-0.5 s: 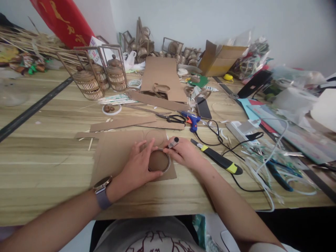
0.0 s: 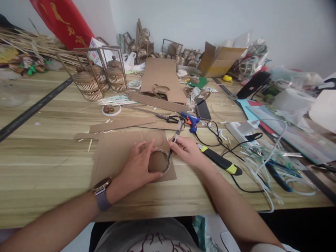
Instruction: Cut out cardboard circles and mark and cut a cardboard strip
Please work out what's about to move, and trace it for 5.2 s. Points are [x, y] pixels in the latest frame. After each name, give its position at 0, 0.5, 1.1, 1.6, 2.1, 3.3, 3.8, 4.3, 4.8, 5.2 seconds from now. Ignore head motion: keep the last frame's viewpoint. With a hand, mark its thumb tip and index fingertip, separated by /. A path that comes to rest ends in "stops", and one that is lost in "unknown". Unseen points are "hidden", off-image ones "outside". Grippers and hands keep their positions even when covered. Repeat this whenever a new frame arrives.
thin white tape roll: [158, 162] [158, 162] [159, 163] [159, 162] [159, 162] [159, 162] [159, 162] [159, 162] [160, 159] [138, 128]
marker pen: [176, 138] [174, 139] [173, 148] [178, 147] [173, 153] [171, 152] [170, 151] [184, 137] [182, 133] [179, 131]
left hand: [159, 173]/[155, 139] [159, 173]/[155, 140] [160, 173]/[155, 139] [159, 173]/[154, 139] [159, 173]/[155, 139] [160, 173]/[157, 140] [159, 173]/[158, 140] [159, 172]/[158, 143] [159, 171]/[151, 173] [139, 133]/[136, 139]
right hand: [167, 142]/[173, 150] [163, 146]/[168, 153] [162, 153]/[159, 154] [165, 150]/[162, 152] [160, 157]/[156, 158] [159, 159]/[159, 163] [158, 158]/[158, 163] [172, 139]/[175, 147] [181, 133]/[182, 130] [180, 131]/[180, 128]

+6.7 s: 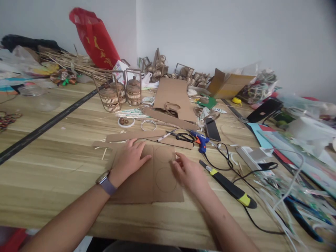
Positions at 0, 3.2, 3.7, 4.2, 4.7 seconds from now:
cardboard sheet with traced circles: [145, 174] hidden [129, 128] [121, 119] [129, 122]
black-handled scissors: [182, 137] [190, 137] [187, 147] [178, 156] [169, 165]
right hand: [173, 162]/[173, 155] [182, 139]/[182, 130] [190, 140]/[177, 140] unknown

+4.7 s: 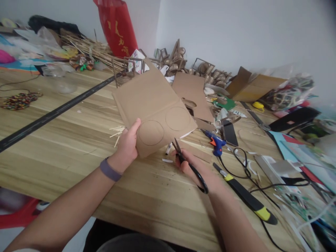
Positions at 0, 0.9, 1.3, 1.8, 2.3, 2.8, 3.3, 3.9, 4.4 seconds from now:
cardboard sheet with traced circles: [153, 110] [157, 116] [156, 115] [156, 116] [154, 113] [155, 113] [156, 114] [158, 116] [160, 117]
left hand: [140, 118]/[140, 117] [145, 120]/[145, 120] [145, 119]/[144, 119] [144, 119]/[144, 119] [145, 119]/[143, 120] [144, 118]/[143, 119] [144, 120]/[143, 120] [148, 122]/[146, 123] [149, 123]/[147, 125]
right hand: [182, 161]/[171, 157] [181, 161]/[167, 160] [182, 161]/[165, 160] unknown

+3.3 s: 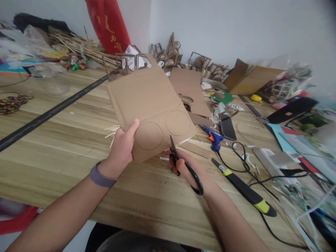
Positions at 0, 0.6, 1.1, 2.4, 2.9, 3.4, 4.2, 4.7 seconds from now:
cardboard sheet with traced circles: [150, 111] [152, 114] [154, 115] [153, 112] [152, 110] [154, 108] [154, 109] [156, 113]
left hand: [138, 118]/[137, 119] [142, 120]/[140, 121] [143, 121]/[141, 124] [144, 123]/[142, 125] [144, 122]/[143, 124] [144, 122]/[143, 124] [145, 122]/[144, 124] [145, 122]/[146, 125]
right hand: [177, 159]/[162, 156] [174, 158]/[163, 158] [172, 159]/[163, 159] [181, 160]/[178, 171] [172, 159]/[167, 163] [184, 158]/[175, 176] [173, 160]/[168, 164] [171, 161]/[165, 164]

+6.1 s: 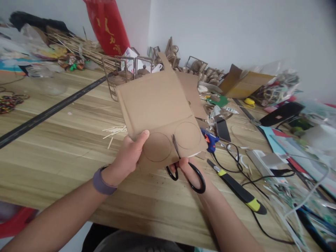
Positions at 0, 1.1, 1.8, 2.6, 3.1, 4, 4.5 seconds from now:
cardboard sheet with traced circles: [159, 118] [161, 119] [158, 117] [162, 121] [172, 136] [172, 124] [153, 109]
black-handled scissors: [182, 163] [182, 164] [180, 164] [182, 165] [186, 162] [193, 158] [201, 158]
left hand: [148, 129]/[148, 131] [149, 130]/[149, 132] [147, 127]/[147, 128] [150, 129]/[150, 132] [154, 131]/[152, 133] [164, 146]/[172, 141] [146, 127]/[143, 118]
right hand: [183, 158]/[176, 173] [181, 158]/[176, 176] [180, 161]/[173, 173] [174, 160]/[179, 177] unknown

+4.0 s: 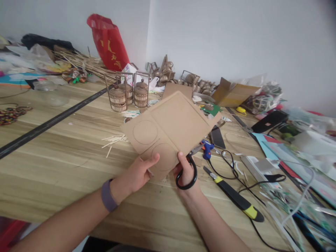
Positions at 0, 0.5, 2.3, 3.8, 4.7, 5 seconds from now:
cardboard sheet with traced circles: [168, 133] [151, 119] hidden [169, 136] [172, 135] [174, 133]
black-handled scissors: [188, 165] [195, 164] [180, 173] [182, 173] [182, 170] [183, 169]
left hand: [160, 154]/[168, 149] [144, 136]/[142, 128] unknown
right hand: [178, 151]/[177, 150] [189, 158]/[179, 160] [174, 168]/[164, 173] [178, 172]/[184, 188] [175, 171]/[178, 183] [177, 170]/[184, 184]

